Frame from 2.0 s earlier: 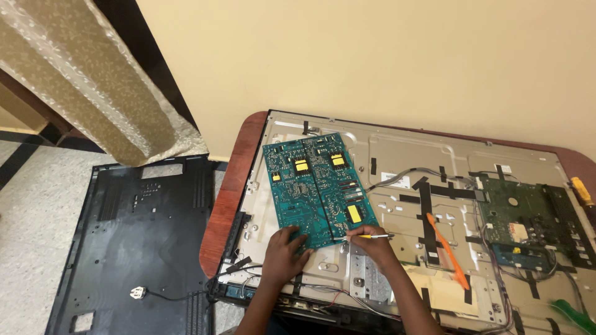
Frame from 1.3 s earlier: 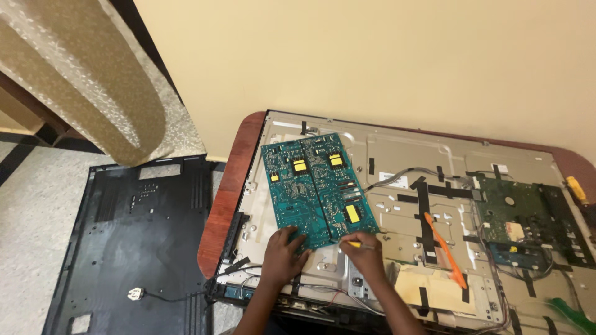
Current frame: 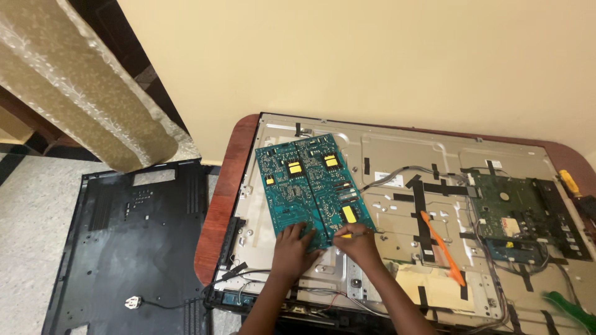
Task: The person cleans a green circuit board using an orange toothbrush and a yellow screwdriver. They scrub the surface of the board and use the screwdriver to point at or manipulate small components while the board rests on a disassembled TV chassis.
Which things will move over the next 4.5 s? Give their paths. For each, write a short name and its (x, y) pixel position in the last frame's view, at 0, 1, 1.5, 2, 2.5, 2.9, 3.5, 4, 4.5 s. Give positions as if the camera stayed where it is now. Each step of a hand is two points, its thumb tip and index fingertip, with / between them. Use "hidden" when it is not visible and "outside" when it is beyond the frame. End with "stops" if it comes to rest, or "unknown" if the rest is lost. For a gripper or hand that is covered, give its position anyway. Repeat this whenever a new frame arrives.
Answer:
small yellow screwdriver: (347, 235) (350, 250) (350, 253) (353, 258) (351, 255) (350, 255) (349, 257) (344, 259) (340, 265)
right hand: (336, 240)/(338, 238) (339, 248)/(340, 244) (339, 251)/(340, 247) (341, 251)/(344, 246) (339, 251)/(340, 246) (338, 250)/(340, 246) (336, 254)/(338, 249) (332, 254)/(333, 249) (328, 259)/(331, 254)

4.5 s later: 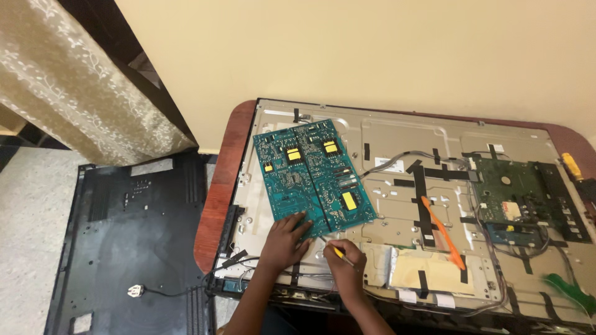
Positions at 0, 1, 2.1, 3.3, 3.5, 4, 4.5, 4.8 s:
small yellow screwdriver: (338, 252) (336, 256) (335, 248) (344, 230) (340, 240) (335, 242) stops
left hand: (308, 241)/(309, 221) (309, 241)/(309, 221) (308, 239)/(295, 207) (295, 241)/(271, 211) (299, 248)/(272, 216) (300, 247)/(275, 217) (296, 245)/(278, 216) (301, 236)/(280, 215)
right hand: (326, 247)/(328, 242) (325, 248)/(328, 242) (322, 241)/(324, 235) (328, 230)/(331, 227) (326, 233)/(329, 228) (323, 232)/(327, 227) stops

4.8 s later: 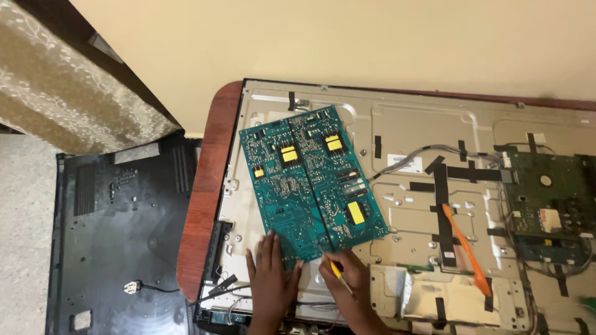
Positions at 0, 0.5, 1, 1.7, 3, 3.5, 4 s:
small yellow screwdriver: (335, 270) (335, 267) (334, 265) (339, 266) (346, 255) (344, 246) (347, 256)
left hand: (299, 261)/(273, 235) (290, 273)/(269, 254) (290, 274)/(269, 252) (290, 276)/(270, 252) (291, 275)/(268, 250) stops
right hand: (323, 261)/(327, 255) (323, 263)/(326, 255) (323, 262)/(327, 253) (326, 256)/(330, 250) (333, 248)/(335, 243) (332, 241)/(333, 238) (332, 246)/(335, 240)

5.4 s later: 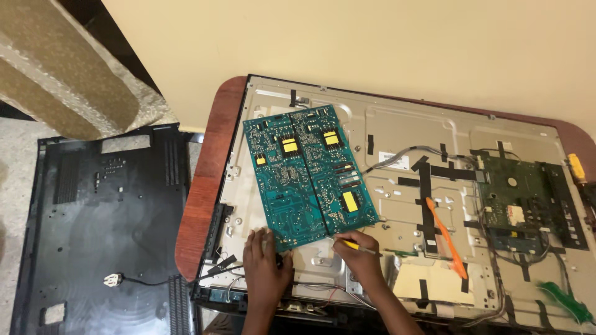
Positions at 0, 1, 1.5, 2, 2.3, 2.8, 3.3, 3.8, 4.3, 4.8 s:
small yellow screwdriver: (353, 246) (358, 223) (362, 222) (351, 223) (356, 223) (358, 223) (354, 221) (358, 219) (356, 228) (350, 234)
right hand: (339, 245)/(337, 240) (343, 231)/(341, 228) (342, 228)/(340, 225) (337, 230)/(334, 227) (340, 229)/(338, 226) (339, 229)/(338, 226) (339, 226)/(337, 224) (337, 224)/(336, 221) (337, 229)/(338, 224) (333, 232)/(336, 228)

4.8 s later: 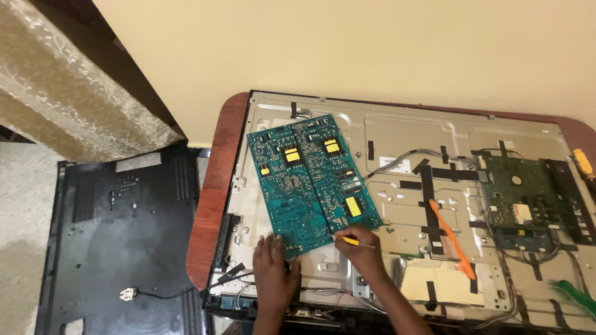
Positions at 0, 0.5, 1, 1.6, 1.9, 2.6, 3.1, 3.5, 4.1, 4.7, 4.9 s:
small yellow screwdriver: (352, 241) (345, 242) (347, 243) (347, 242) (344, 243) (349, 246) (344, 245) (345, 252) stops
right hand: (335, 240)/(338, 236) (326, 242)/(331, 239) (327, 241)/(331, 237) (328, 242)/(331, 237) (327, 241)/(330, 238) (328, 243)/(330, 238) (325, 245)/(329, 242) stops

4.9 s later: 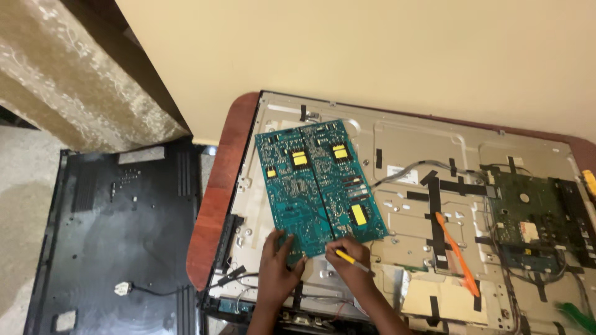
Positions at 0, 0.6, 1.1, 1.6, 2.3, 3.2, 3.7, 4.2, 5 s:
small yellow screwdriver: (347, 258) (349, 257) (349, 253) (354, 246) (360, 236) (358, 237) (354, 235) (360, 237) (360, 243)

